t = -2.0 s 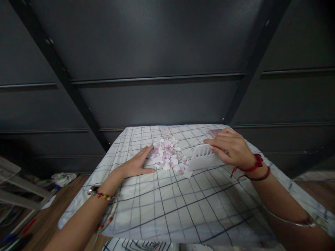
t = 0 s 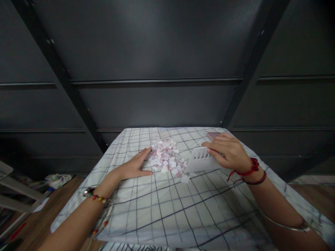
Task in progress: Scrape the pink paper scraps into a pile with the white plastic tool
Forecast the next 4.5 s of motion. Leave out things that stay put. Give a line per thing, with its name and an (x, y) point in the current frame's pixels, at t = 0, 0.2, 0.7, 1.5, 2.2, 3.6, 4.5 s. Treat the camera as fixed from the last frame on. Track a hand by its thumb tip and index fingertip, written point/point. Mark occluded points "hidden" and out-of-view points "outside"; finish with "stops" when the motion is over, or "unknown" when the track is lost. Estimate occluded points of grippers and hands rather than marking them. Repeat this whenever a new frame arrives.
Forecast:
white slotted plastic scraper: (200, 160) (201, 161) (204, 161) (197, 164) (196, 158) (194, 167) (194, 163)
right hand: (208, 149)/(202, 148) (208, 149)/(202, 149) (211, 149)/(206, 148) (205, 151)/(200, 151) (206, 149)/(200, 148) (205, 157)/(199, 156) (204, 155)/(199, 154)

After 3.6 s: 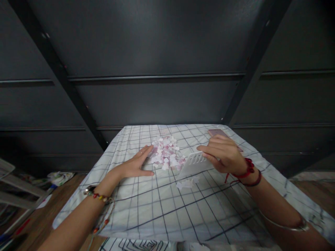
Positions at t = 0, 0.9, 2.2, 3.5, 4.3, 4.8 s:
white slotted plastic scraper: (194, 165) (194, 161) (188, 163) (185, 161) (184, 165) (186, 168)
right hand: (205, 154)/(199, 153) (204, 152)/(199, 151) (200, 156)/(194, 154) (200, 156)/(190, 154) (199, 159)/(188, 158) (201, 160)/(193, 160)

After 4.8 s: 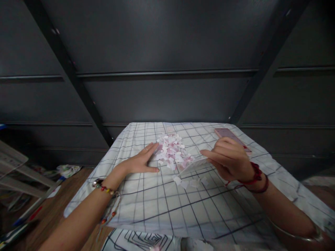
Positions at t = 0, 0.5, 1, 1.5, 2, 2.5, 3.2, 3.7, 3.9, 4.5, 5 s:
white slotted plastic scraper: (195, 165) (193, 174) (189, 169) (191, 175) (192, 165) (192, 162) (190, 166) (191, 168) (182, 165) (192, 173) (194, 167)
right hand: (210, 158)/(202, 157) (208, 165)/(197, 162) (207, 163)/(193, 160) (209, 165)/(196, 162) (209, 159)/(199, 157) (207, 157)/(198, 155) (206, 161)/(194, 159) (205, 161)/(196, 158) (200, 162)/(188, 160) (208, 166)/(195, 162) (208, 161)/(201, 161)

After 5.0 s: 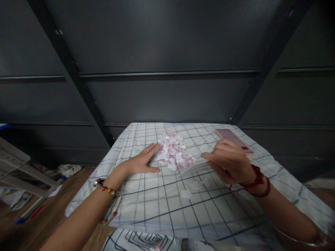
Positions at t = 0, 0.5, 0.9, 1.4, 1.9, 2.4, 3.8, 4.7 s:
white slotted plastic scraper: (195, 167) (194, 169) (198, 183) (201, 208) (210, 222) (224, 225) (186, 162) (194, 161)
right hand: (210, 162)/(202, 162) (207, 163)/(201, 163) (210, 170)/(208, 171) (224, 202)/(224, 208) (230, 210)/(226, 213) (255, 228)/(248, 230) (196, 153)/(190, 153) (205, 151)/(202, 155)

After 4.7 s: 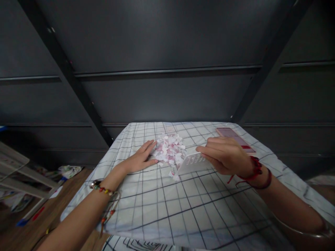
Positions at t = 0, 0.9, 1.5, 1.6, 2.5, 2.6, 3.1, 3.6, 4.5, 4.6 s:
white slotted plastic scraper: (193, 163) (195, 162) (191, 165) (192, 164) (195, 176) (190, 167) (188, 171) (192, 175) (190, 170) (195, 170)
right hand: (205, 153)/(201, 157) (205, 150)/(202, 151) (202, 156)/(198, 157) (204, 156)/(199, 155) (203, 161)/(203, 165) (202, 158)/(200, 159) (202, 161)/(198, 163) (203, 162)/(201, 165) (201, 160)/(200, 161) (203, 160)/(202, 161)

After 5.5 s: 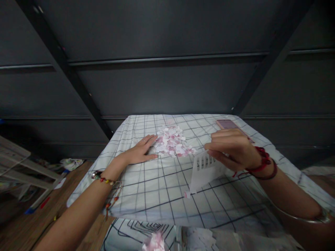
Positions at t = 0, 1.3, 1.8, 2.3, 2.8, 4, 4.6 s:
white slotted plastic scraper: (205, 169) (217, 206) (221, 228) (238, 240) (219, 159) (206, 156) (203, 160)
left hand: (158, 157)/(159, 137) (152, 210)/(157, 174) unknown
right hand: (210, 151)/(215, 158) (242, 201)/(241, 201) (248, 224)/(243, 217) (267, 231)/(255, 219) (235, 154)/(235, 153) (218, 150)/(219, 150) (214, 152)/(215, 152)

